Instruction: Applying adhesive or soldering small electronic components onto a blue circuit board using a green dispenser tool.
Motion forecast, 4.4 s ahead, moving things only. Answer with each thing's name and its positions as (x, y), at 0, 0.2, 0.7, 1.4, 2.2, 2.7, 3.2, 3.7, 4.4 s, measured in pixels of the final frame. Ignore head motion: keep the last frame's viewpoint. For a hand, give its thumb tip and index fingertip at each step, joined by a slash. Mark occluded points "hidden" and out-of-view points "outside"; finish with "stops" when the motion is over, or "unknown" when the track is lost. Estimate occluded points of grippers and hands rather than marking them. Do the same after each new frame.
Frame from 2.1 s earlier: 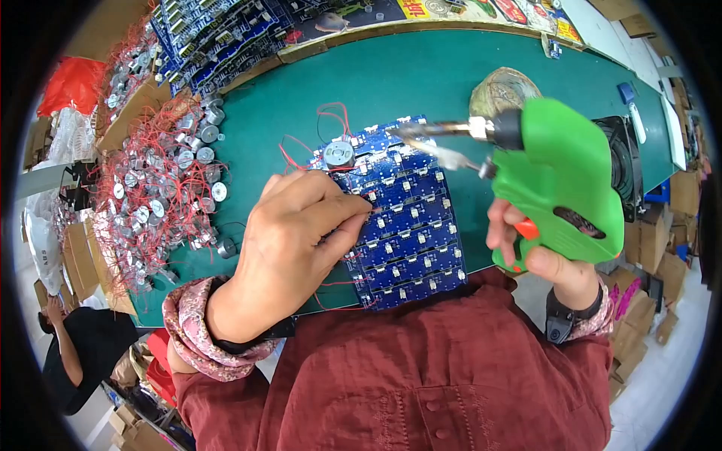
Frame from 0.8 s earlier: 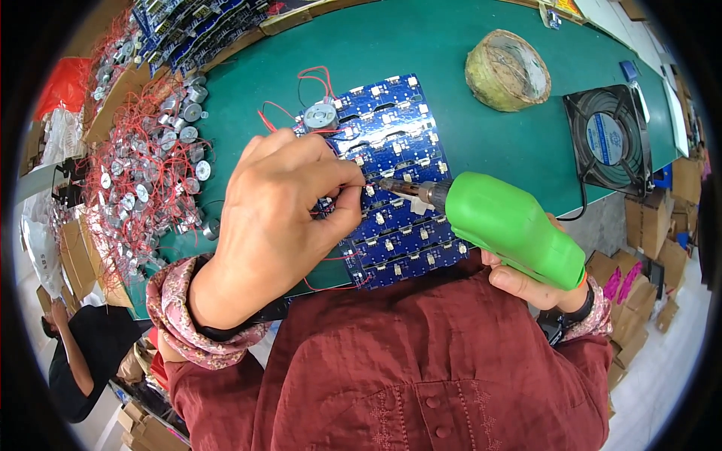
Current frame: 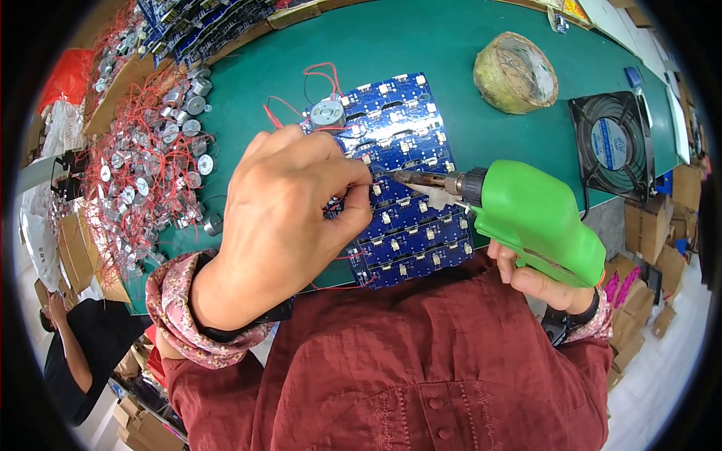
green soldering gun: (530, 220) (521, 225) (518, 230) (529, 228) (560, 194) (562, 183) (566, 172) (514, 95) (458, 98)
small silver motor with red and black wires: (333, 207) (333, 207) hidden hidden (308, 233) (316, 233) (301, 221) hidden hidden
left hand: (351, 191)/(352, 186) (352, 189)/(352, 187) (345, 190)/(352, 182) (347, 190)/(353, 186) (319, 224)/(332, 192) (300, 236)/(295, 219) (346, 201)/(331, 182) (372, 236)/(375, 211) (370, 231)/(385, 221)
right hand: (509, 282)/(502, 260) (500, 280)/(496, 258) (495, 283)/(491, 254) (505, 281)/(499, 256) (535, 261)/(526, 247) (543, 250)/(535, 232) (545, 242)/(538, 225) (458, 225)/(453, 157) (431, 210)/(419, 139)

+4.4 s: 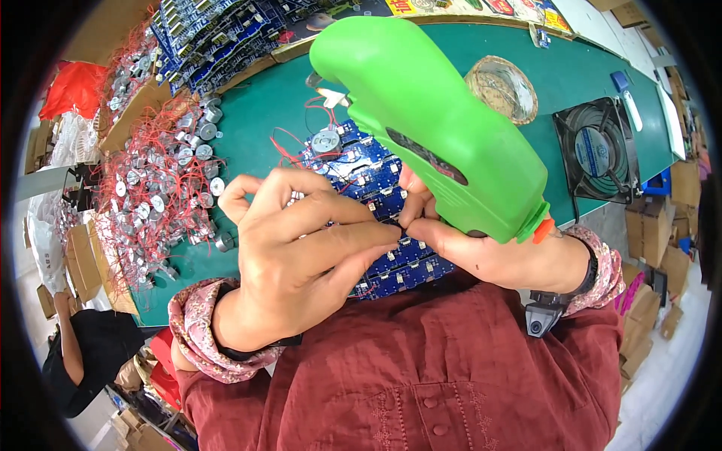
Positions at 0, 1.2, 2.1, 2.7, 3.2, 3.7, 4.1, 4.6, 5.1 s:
green soldering gun: (434, 126) (541, 205) (517, 238) (524, 223) (524, 215) (542, 189) (545, 166) (547, 166) (570, 119)
small silver motor with red and black wires: hidden hidden hidden hidden hidden (164, 281) (164, 281) (164, 282) (183, 278)
left hand: (364, 246)/(376, 237) (350, 232)/(359, 226) (358, 231)/(365, 223) (356, 231)/(363, 225) (348, 226)/(357, 218) (329, 245)/(332, 236) (157, 266)/(163, 278) (152, 267)/(154, 266) (201, 241)/(194, 220)
right hand: (415, 225)/(402, 164) (545, 278)/(509, 236) (504, 284)/(505, 255) (516, 285)/(501, 258) (518, 277)/(497, 247) (553, 238)/(522, 226) (557, 214)/(528, 211) (560, 214)/(530, 211) (547, 200)/(535, 172)

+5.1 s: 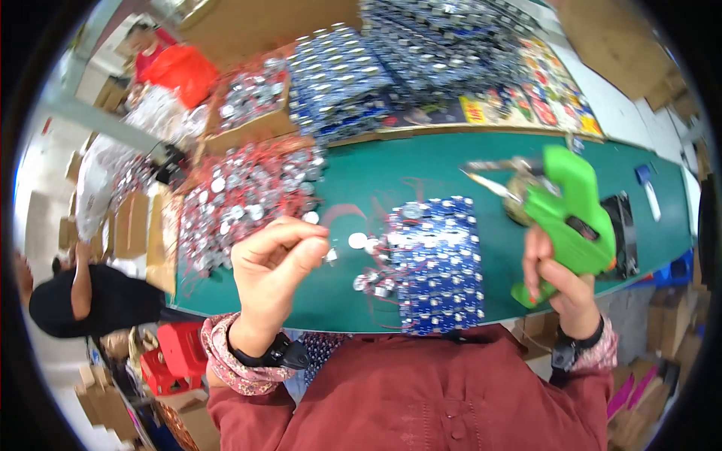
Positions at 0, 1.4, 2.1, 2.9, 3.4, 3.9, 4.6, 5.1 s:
green soldering gun: (566, 212) (508, 210) (553, 291) (519, 323) (522, 319) (521, 319) (550, 309) (571, 296)
small silver motor with red and black wires: (331, 256) hidden (387, 285) (398, 284) (399, 283) (399, 283) hidden hidden
left hand: (316, 247)/(317, 232) (410, 286)/(421, 275) (408, 278)/(416, 275) (412, 276)/(414, 275) (411, 277)/(414, 275) (411, 277)/(414, 275) (405, 280)/(414, 275) (406, 281)/(415, 277)
right hand: (545, 267)/(540, 249) (471, 273)/(472, 244) (536, 330)/(525, 287) (509, 325)/(517, 317) (511, 327)/(520, 319) (511, 333)/(519, 319) (521, 353)/(530, 316) (541, 337)/(531, 313)

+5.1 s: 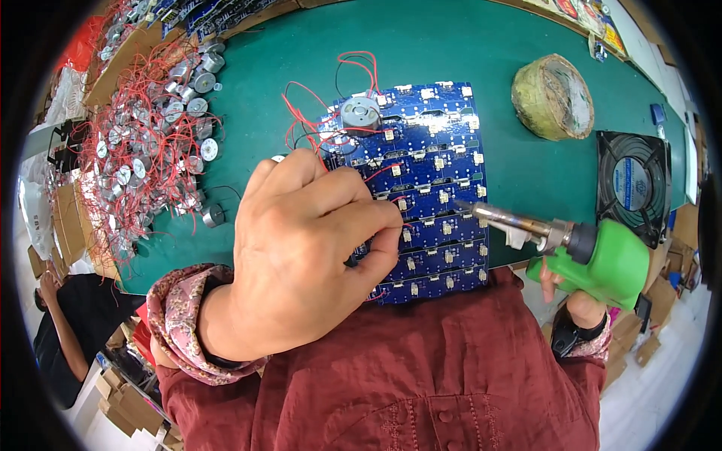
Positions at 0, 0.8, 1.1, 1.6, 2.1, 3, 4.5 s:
green soldering gun: (604, 262) (607, 106) (543, 83) (538, 100) (579, 158) (545, 289) (561, 286)
left hand: (368, 228)/(382, 224) (378, 276)/(416, 265) (377, 281)/(405, 259) (401, 228)/(423, 212) (368, 261)/(399, 253) (365, 272)/(388, 249) (374, 265)/(398, 254)
right hand: (563, 315)/(545, 265) (520, 212)/(526, 112) (466, 225)/(461, 129) (466, 220)/(471, 150) (528, 246)/(524, 194) (522, 322)/(536, 289) (535, 328)/(530, 288)

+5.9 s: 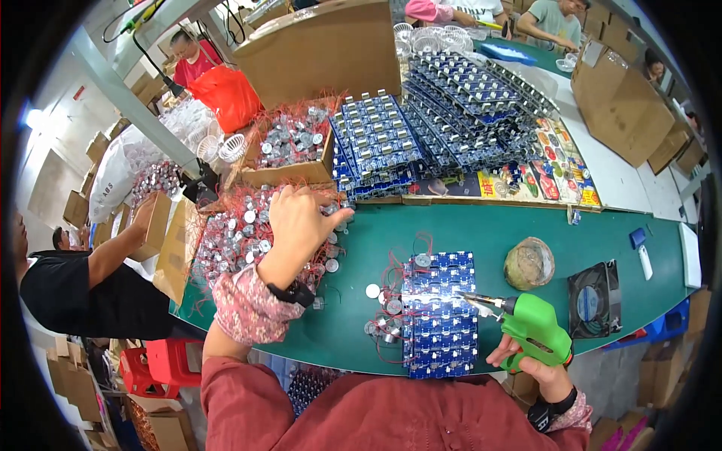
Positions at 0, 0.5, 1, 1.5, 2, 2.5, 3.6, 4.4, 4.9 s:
green soldering gun: (535, 327) (545, 320) (569, 299) (508, 265) (517, 249) (531, 265) (515, 376) stops
small silver motor with red and black wires: hidden hidden (321, 208) (360, 260) (411, 325) (402, 321) hidden hidden hidden
left hand: (341, 212)/(322, 206) (334, 194)/(330, 187) (265, 165)/(278, 159) (450, 326)/(454, 320) (456, 306)/(458, 300) (430, 325)/(442, 320) (418, 335)/(428, 332) stops
right hand: (522, 361)/(511, 345) (530, 355)/(518, 337) (552, 337)/(539, 317) (471, 319)/(472, 281) (469, 307)/(477, 274) (474, 331)/(486, 296) (493, 400)/(501, 383) (489, 404)/(495, 382) (490, 411)/(497, 361)

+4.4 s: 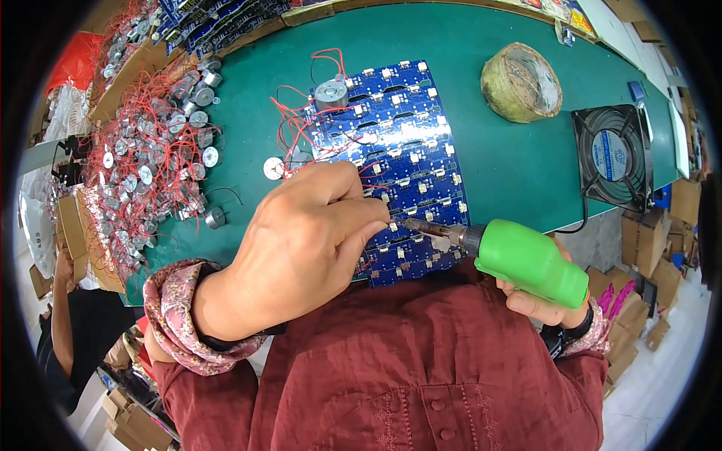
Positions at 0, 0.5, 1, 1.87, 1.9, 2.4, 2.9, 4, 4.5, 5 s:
green soldering gun: (526, 262) (531, 259) (520, 278) (557, 206) (558, 203) (565, 180) (426, 125) (559, 154) (551, 246) (531, 266)
left hand: (368, 225)/(380, 218) (367, 225)/(378, 219) (368, 226)/(380, 218) (363, 229)/(378, 220) (364, 231)/(378, 221) (333, 255)/(339, 231) (365, 234)/(377, 203) (373, 252)/(387, 238) (377, 255)/(391, 239) (379, 256)/(391, 239)
right hand: (500, 310)/(502, 274) (500, 316)/(501, 243) (499, 311)/(498, 275) (532, 271)/(525, 254) (533, 271)/(523, 251) (527, 251)/(515, 215) (409, 235)/(411, 175) (528, 242)/(506, 185) (526, 285)/(521, 254) (517, 283)/(517, 266)

